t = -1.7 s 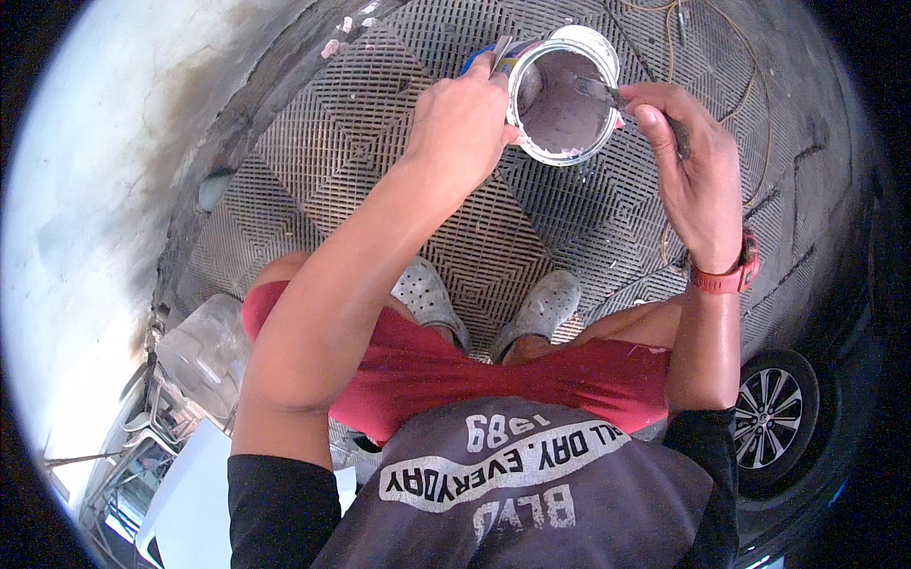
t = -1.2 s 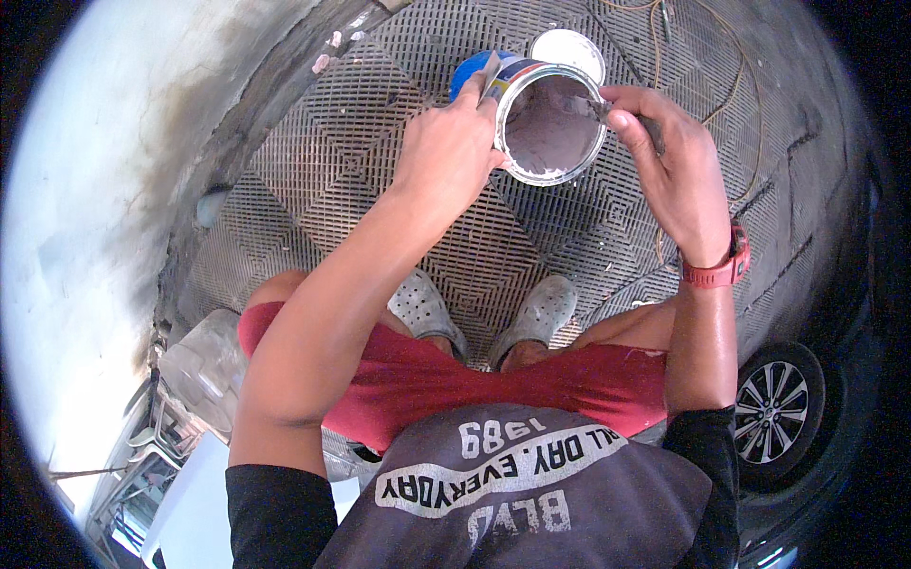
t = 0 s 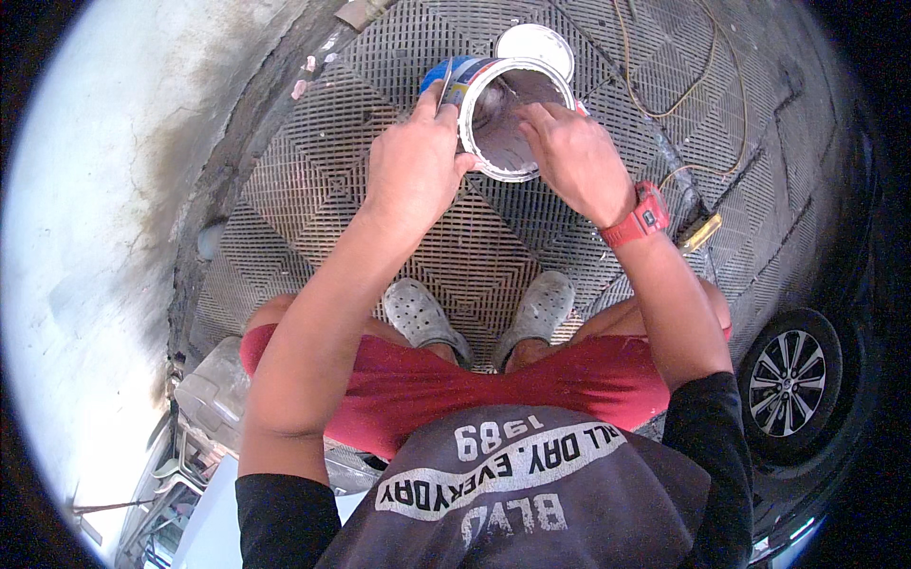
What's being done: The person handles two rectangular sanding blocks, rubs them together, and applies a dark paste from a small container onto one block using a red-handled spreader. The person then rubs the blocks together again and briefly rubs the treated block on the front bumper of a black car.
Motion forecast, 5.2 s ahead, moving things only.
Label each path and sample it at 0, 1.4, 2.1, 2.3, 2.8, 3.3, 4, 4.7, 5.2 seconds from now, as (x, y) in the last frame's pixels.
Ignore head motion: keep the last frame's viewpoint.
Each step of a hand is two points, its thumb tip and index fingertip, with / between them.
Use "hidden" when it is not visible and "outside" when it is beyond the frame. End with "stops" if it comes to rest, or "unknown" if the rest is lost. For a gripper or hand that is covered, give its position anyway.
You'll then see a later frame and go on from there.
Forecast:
open can of body filler: (510, 115) (464, 97) stops
long metal stirring strip: (515, 100) (483, 84) (456, 84) (448, 86) (467, 74) (566, 26) (419, 73) (508, 89) (475, 85)
rectangular metal spreader plate: (446, 85) (395, 125) (400, 121) (399, 120) (391, 117) (329, 55) (293, 44) (342, 102) (387, 131)
rectangular metal spreader plate: hidden hidden hidden hidden hidden (250, 58) (273, 64) (293, 69) hidden
left hand: (466, 161)/(443, 116) (427, 147)/(394, 111) (435, 146)/(407, 111) (435, 145)/(405, 110) (426, 147)/(394, 108) (307, 54)/(296, 23) (273, 57)/(270, 30) (330, 92)/(345, 83) (409, 126)/(392, 120)
right hand: (528, 128)/(530, 116) (494, 102)/(498, 102) (464, 91)/(470, 92) (458, 89)/(465, 95) (472, 80)/(469, 82) (720, 74)/(671, 48) (576, 229)/(555, 187) (574, 143)/(540, 110) (536, 135)/(494, 105)

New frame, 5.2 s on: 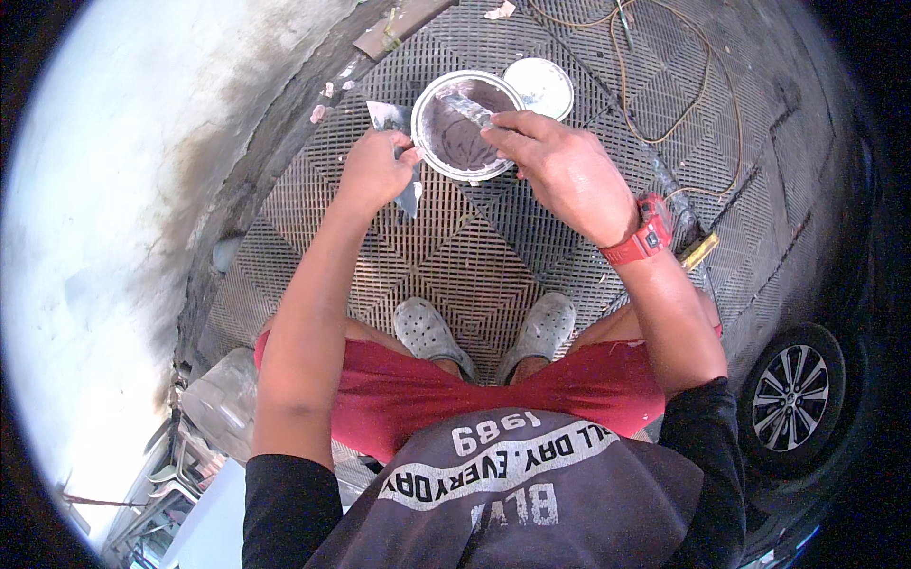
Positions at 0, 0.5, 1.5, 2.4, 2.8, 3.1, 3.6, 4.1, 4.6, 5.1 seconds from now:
long metal stirring strip: (477, 115) (462, 114) (471, 116) (500, 41) (432, 56) (423, 64) (509, 68) (485, 115) (465, 120) (502, 106)
rectangular metal spreader plate: (400, 156) (402, 154) (398, 147) (341, 58) (331, 58) (328, 59) (327, 57) (350, 60) (335, 76) (336, 75)
left hand: (420, 152)/(405, 147) (422, 152)/(407, 144) (424, 154)/(403, 142) (325, 66)/(322, 39) (313, 72)/(310, 45) (311, 72)/(309, 45) (313, 71)/(310, 38) (328, 72)/(332, 38) (316, 84)/(322, 50) (318, 86)/(319, 51)
right hand: (530, 159)/(493, 132) (498, 147)/(469, 130) (491, 141)/(484, 130) (672, 118)/(637, 85) (605, 147)/(584, 118) (613, 163)/(586, 143) (637, 122)/(615, 101) (521, 142)/(507, 126) (495, 145)/(480, 134) (549, 97)/(543, 90)

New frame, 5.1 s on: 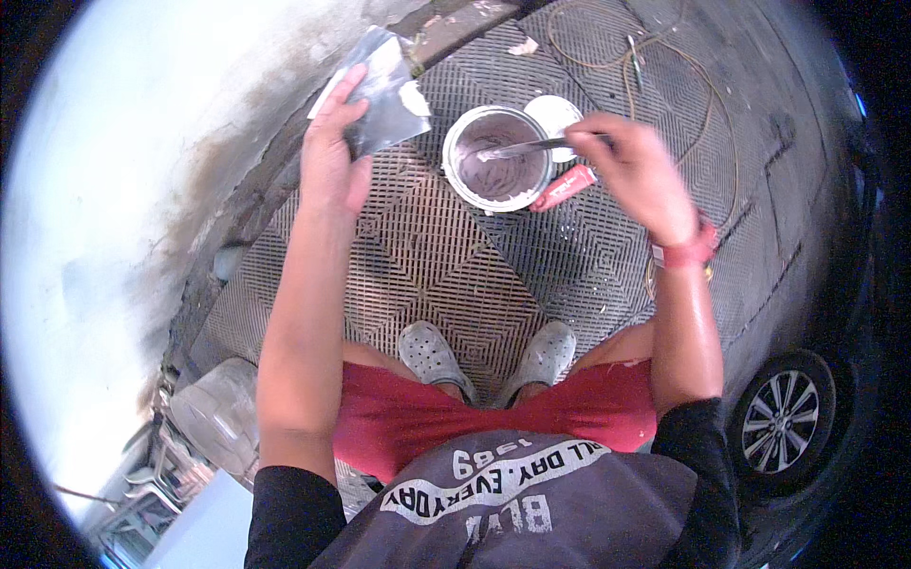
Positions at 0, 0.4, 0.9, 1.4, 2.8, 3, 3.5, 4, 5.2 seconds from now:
long metal stirring strip: (538, 145) (603, 87) (547, 97) (539, 160) hidden (536, 169) stops
rectangular metal spreader plate: (380, 94) (391, 84) (379, 80) (384, 73) (461, 124) (420, 103) (469, 114) (476, 122) (539, 149)
rectangular metal spreader plate: (332, 94) (335, 79) (331, 86) (348, 40) (552, 167) (556, 161) (565, 128) (578, 123) (615, 111)
left hand: (363, 103)/(364, 68) (372, 94)/(363, 62) (360, 90)/(351, 60) (366, 81)/(365, 42) (451, 115)/(445, 87) (403, 101)/(395, 81) (448, 104)/(449, 77) (458, 107)/(450, 75) (502, 119)/(519, 105)
right hand: (579, 139)/(572, 132) (727, 133)/(700, 116) (676, 174)/(662, 159) (593, 168)/(588, 155) (561, 201)/(514, 172) (582, 206)/(527, 173) (558, 178)/(540, 111) (586, 168)/(553, 107) (605, 107)/(595, 103)

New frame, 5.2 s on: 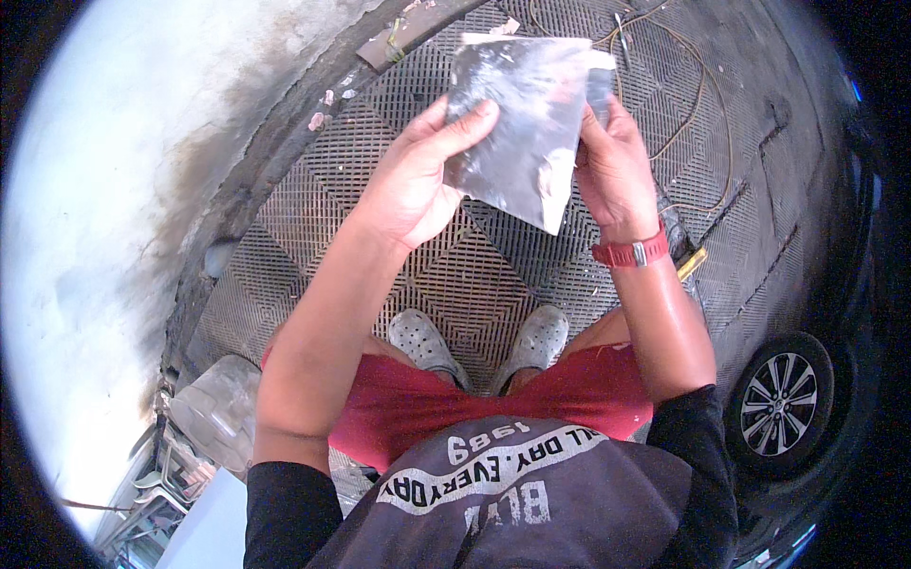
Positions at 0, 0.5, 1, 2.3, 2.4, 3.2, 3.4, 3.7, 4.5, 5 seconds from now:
rectangular metal spreader plate: (515, 131) (416, 80) (422, 69) (456, 103) (456, 104) (472, 112) (473, 114) (465, 110) (479, 117) (483, 120)
rectangular metal spreader plate: (598, 88) (466, 44) (474, 35) (513, 80) (513, 81) (529, 84) (532, 84) (525, 86) (459, 40) (467, 38)
red hardener tube: hidden (551, 165) (592, 69) (584, 103) (582, 101) (560, 94) (554, 97) (570, 89) (551, 112) (544, 117)
left hand: (474, 100)/(494, 86) (379, 76)/(392, 63) (393, 62)/(406, 54) (430, 91)/(436, 83) (431, 92)/(437, 84) (452, 95)/(461, 88) (458, 100)/(465, 88) (451, 97)/(459, 83) (467, 103)/(474, 88) (473, 106)/(482, 87)
right hand: (587, 84)/(576, 80) (540, 171)/(570, 181) (603, 74)/(585, 62) (599, 67)/(572, 101) (596, 65)/(571, 101) (555, 85)/(551, 103) (550, 89)/(557, 106) (567, 107)/(553, 92) (552, 120)/(553, 124) (544, 125)/(549, 130)

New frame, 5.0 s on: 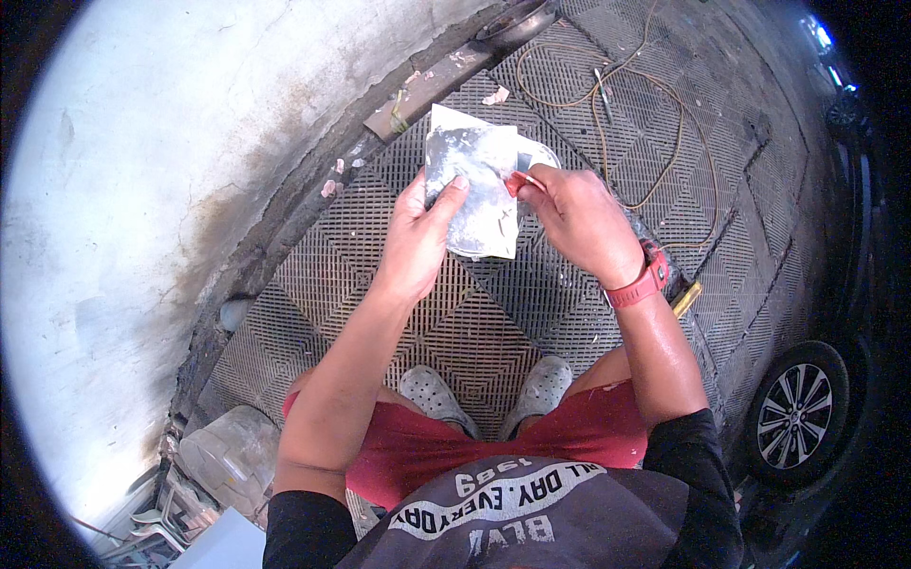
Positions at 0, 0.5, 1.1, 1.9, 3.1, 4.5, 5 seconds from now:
long metal stirring strip: (510, 213) (510, 213) (510, 213) (510, 213) (491, 192) (479, 193) (489, 199)
rectangular metal spreader plate: (473, 191) (472, 191) (463, 188) (375, 160) (416, 172) (399, 176) (401, 184)
rectangular metal spreader plate: (455, 119) (459, 118) (471, 119) (408, 131) (444, 149) (434, 149) (439, 157)
red hardener tube: (524, 184) (523, 186) (521, 181) (552, 204) stops
left hand: (463, 180)/(471, 162) (460, 180)/(469, 163) (444, 178)/(453, 163) (352, 158)/(363, 150) (396, 168)/(407, 160) (380, 170)/(388, 170) (380, 179)/(390, 177)
right hand: (524, 191)/(530, 194) (522, 192)/(527, 196) (522, 184)/(523, 186) (537, 178)/(557, 175) (520, 217)/(509, 210) (490, 197)/(482, 196) (505, 208)/(499, 207)

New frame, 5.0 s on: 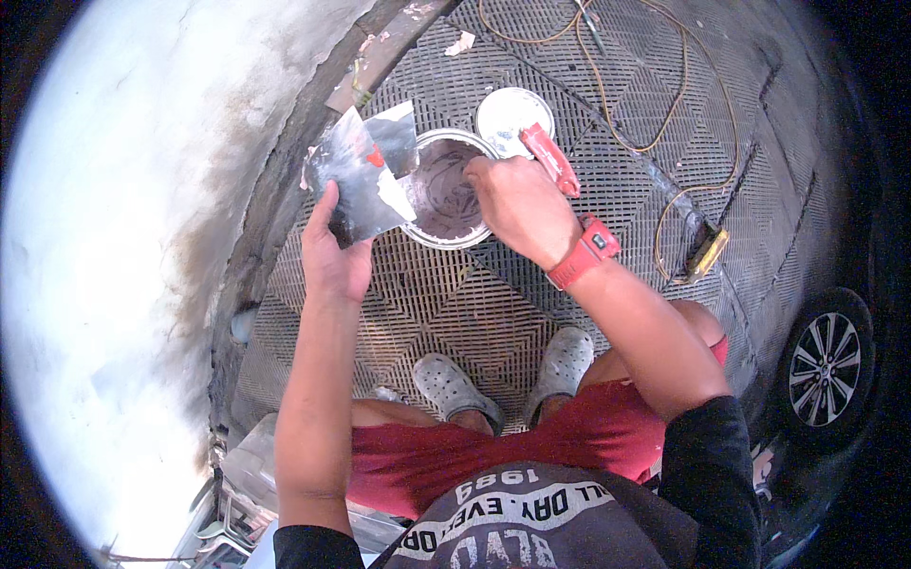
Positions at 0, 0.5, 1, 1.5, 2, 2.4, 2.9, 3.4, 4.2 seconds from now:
long metal stirring strip: (463, 176) (453, 175) (472, 163) (500, 75) (381, 139) (466, 54) (458, 121) (467, 68) (363, 144)
rectangular metal spreader plate: (357, 179) (351, 181) (349, 175) (289, 146) (264, 153) (253, 151) (268, 147) (241, 154) (259, 158)
rectangular metal spreader plate: (394, 137) (385, 136) (386, 134) (305, 104) (271, 104) (259, 100) (288, 68) (242, 92) (258, 111)
left hand: (328, 182)/(345, 172) (320, 183)/(340, 175) (322, 178)/(339, 167) (262, 161)/(274, 146) (244, 172)/(257, 159) (231, 172)/(247, 156) (239, 162)/(263, 133) (221, 175)/(238, 155) (239, 183)/(255, 169)
right hand: (483, 183)/(477, 182) (467, 177)/(461, 173) (515, 128)/(505, 135) (684, 116)/(642, 88) (566, 217)/(532, 223) (688, 125)/(666, 89) (578, 119)/(562, 112) (640, 96)/(621, 78) (523, 218)/(482, 232)

